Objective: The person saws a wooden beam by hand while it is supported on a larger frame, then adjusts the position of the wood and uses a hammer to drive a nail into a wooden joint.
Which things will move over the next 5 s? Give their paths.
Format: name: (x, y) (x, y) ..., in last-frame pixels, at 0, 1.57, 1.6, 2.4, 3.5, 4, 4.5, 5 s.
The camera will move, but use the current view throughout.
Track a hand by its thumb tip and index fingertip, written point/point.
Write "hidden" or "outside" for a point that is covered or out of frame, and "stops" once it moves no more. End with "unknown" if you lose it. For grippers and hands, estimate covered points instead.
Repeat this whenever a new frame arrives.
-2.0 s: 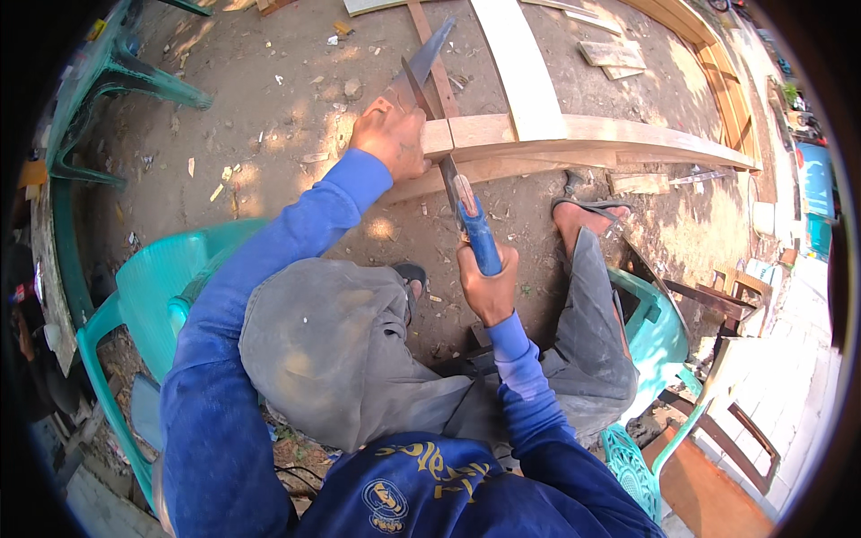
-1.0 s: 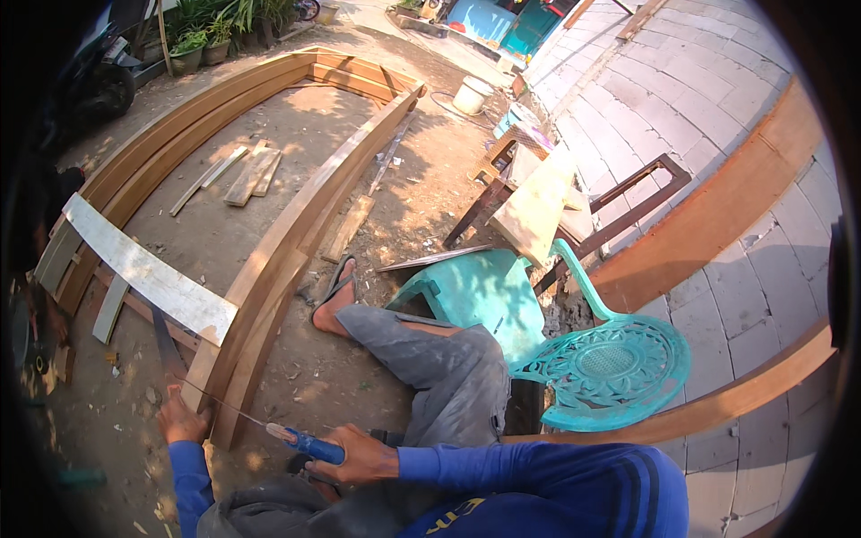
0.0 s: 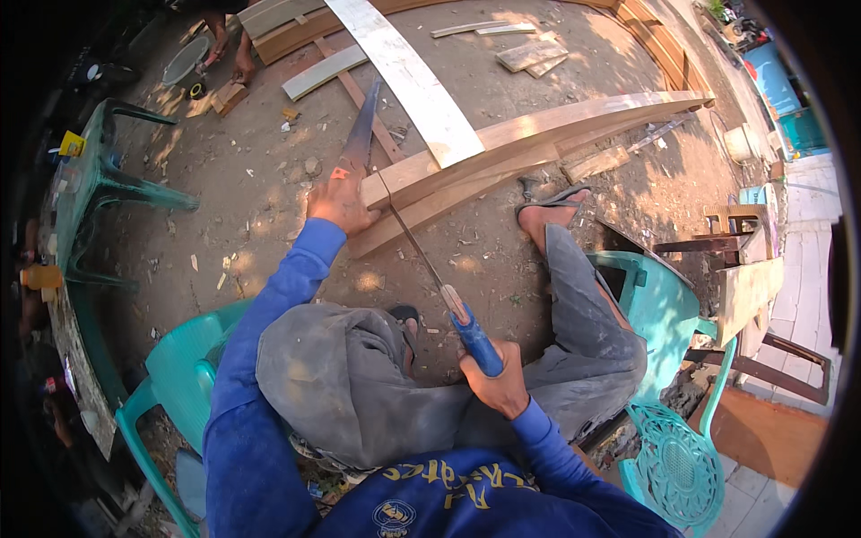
blue-handled hand saw: (433, 274) (399, 226) (401, 225) (406, 238) (408, 235) (436, 280) (404, 230) (394, 225)
right hand: (463, 355)/(466, 356) (429, 270)/(438, 280) (430, 269)/(439, 280) (432, 303)/(439, 307) (428, 290)/(440, 303) (465, 341)/(470, 351) (431, 299)/(443, 309) (420, 281)/(432, 296)

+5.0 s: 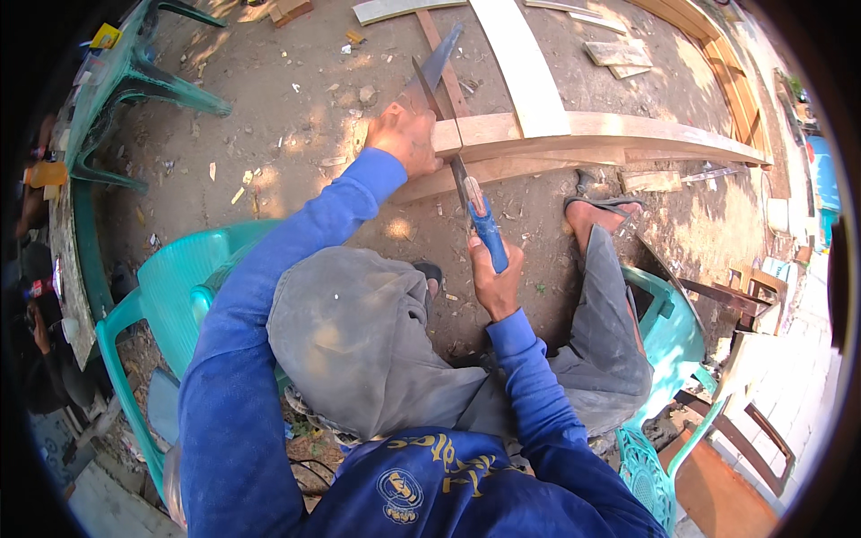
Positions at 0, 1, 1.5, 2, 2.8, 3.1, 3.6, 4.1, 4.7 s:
blue-handled hand saw: (461, 176) (470, 202) (496, 267) (472, 199) (473, 187) (507, 288) (473, 198) (473, 186) (493, 258)
right hand: (472, 243)/(477, 262) (479, 270)/(482, 281) (507, 331)/(506, 346) (486, 277)/(487, 289) (480, 261)/(482, 272) (523, 358)/(518, 376) (476, 267)/(481, 277) (493, 275)/(495, 293) (509, 336)/(509, 349)

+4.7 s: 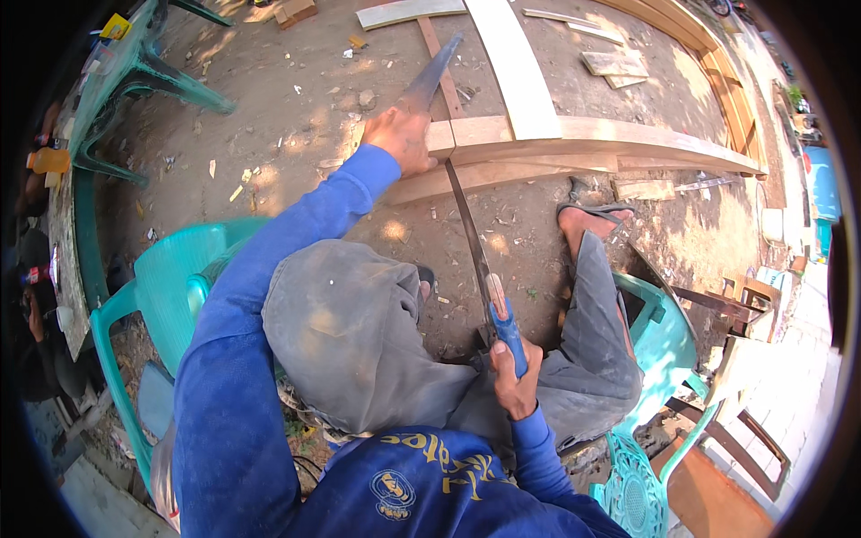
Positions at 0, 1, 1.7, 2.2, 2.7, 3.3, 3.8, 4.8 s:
blue-handled hand saw: (480, 261) (473, 226) (470, 202) (463, 179) (469, 228) (465, 201) (471, 213) (462, 212)
right hand: (495, 337)/(495, 351) (492, 307)/(491, 325) (470, 270)/(472, 284) (474, 244)/(477, 267) (489, 306)/(487, 318) (468, 259)/(470, 271) (487, 295)/(489, 314) (463, 274)/(467, 285)

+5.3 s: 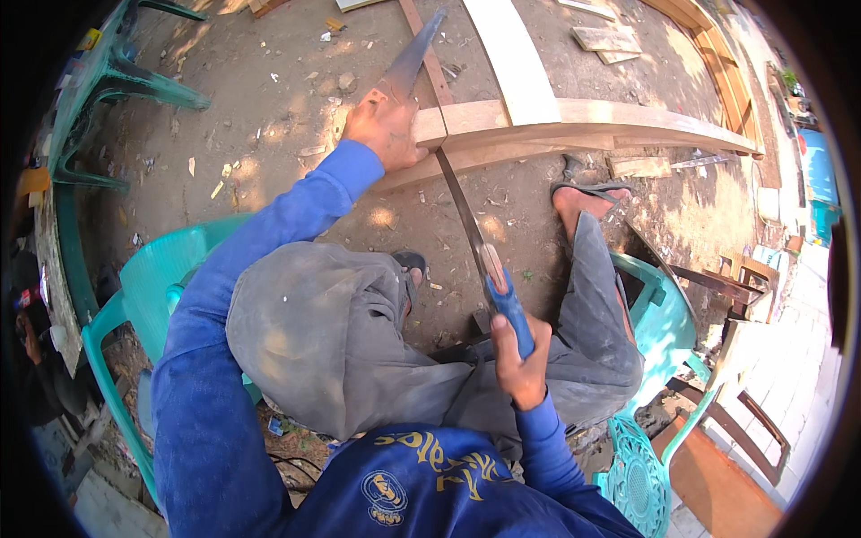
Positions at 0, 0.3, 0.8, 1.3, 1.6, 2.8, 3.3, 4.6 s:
blue-handled hand saw: (475, 238) (446, 175) (464, 208) (457, 208) (452, 169) (476, 259) stops
right hand: (492, 306)/(495, 326) (460, 241)/(466, 259) (487, 280)/(488, 301) (477, 287)/(479, 303) (468, 246)/(474, 270) (494, 327)/(496, 347) (501, 335)/(499, 352) (496, 329)/(495, 346)

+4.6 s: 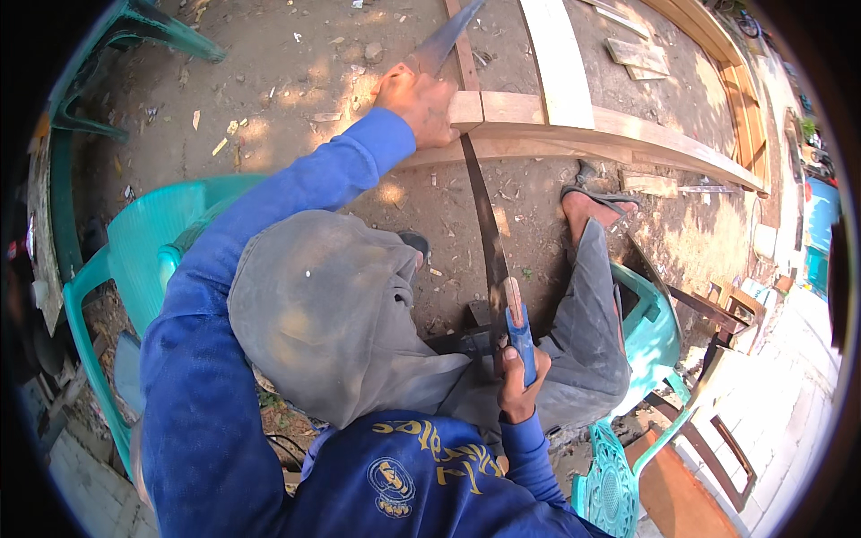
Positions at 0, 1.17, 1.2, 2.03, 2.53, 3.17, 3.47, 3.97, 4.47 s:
blue-handled hand saw: (494, 256) (484, 216) (489, 243) (489, 243) (486, 196) (486, 232) (483, 200) (496, 248) (490, 238)
left hand: (447, 133)/(436, 102) (450, 131)/(448, 91) (452, 132)/(446, 93) (442, 133)/(439, 92) (443, 131)/(436, 90) (430, 120)/(416, 81) stops
right hand: (505, 327)/(499, 344) (491, 298)/(491, 318) (495, 309)/(494, 324) (486, 317)/(483, 310) (475, 281)/(473, 286) (472, 312)/(465, 315) (465, 288)/(462, 292) (484, 336)/(477, 327) (476, 327)/(473, 319)

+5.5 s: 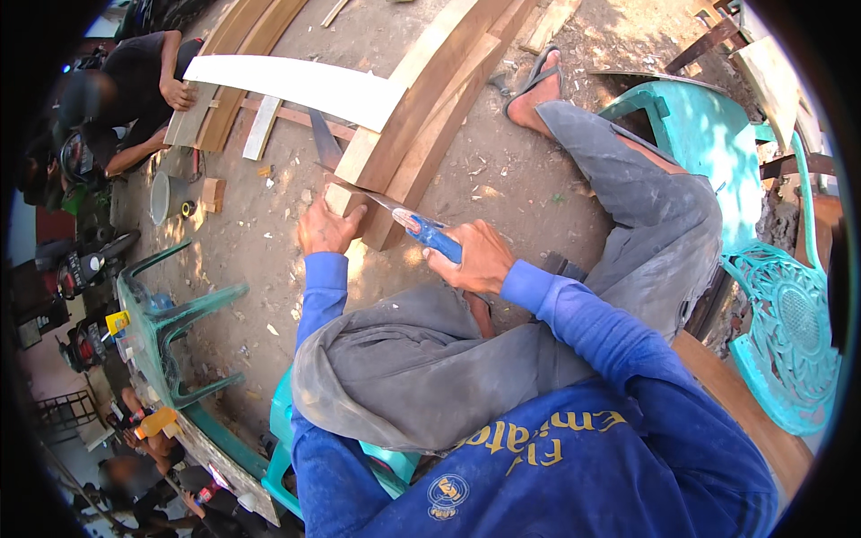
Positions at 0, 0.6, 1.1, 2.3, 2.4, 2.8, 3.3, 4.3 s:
blue-handled hand saw: (391, 206) (439, 236) (436, 228) (487, 184) (504, 172) (494, 175) (485, 183) (451, 174)
short wooden beam end block: (346, 203) (342, 202) (333, 216) (325, 277) (315, 270) (258, 280) (187, 314) (377, 527)
left hand: (361, 208)/(333, 198) (364, 210)/(331, 194) (365, 210)/(333, 199) (327, 259)/(332, 268) (330, 245)/(328, 259) (296, 242)/(279, 265) (246, 258)/(214, 272) outside
right hand: (441, 258)/(453, 258) (495, 298)/(493, 289) (502, 284)/(518, 287) (608, 230)/(609, 264) (626, 231)/(623, 261) (619, 233)/(617, 262) (599, 246)/(598, 266) (572, 254)/(580, 270)

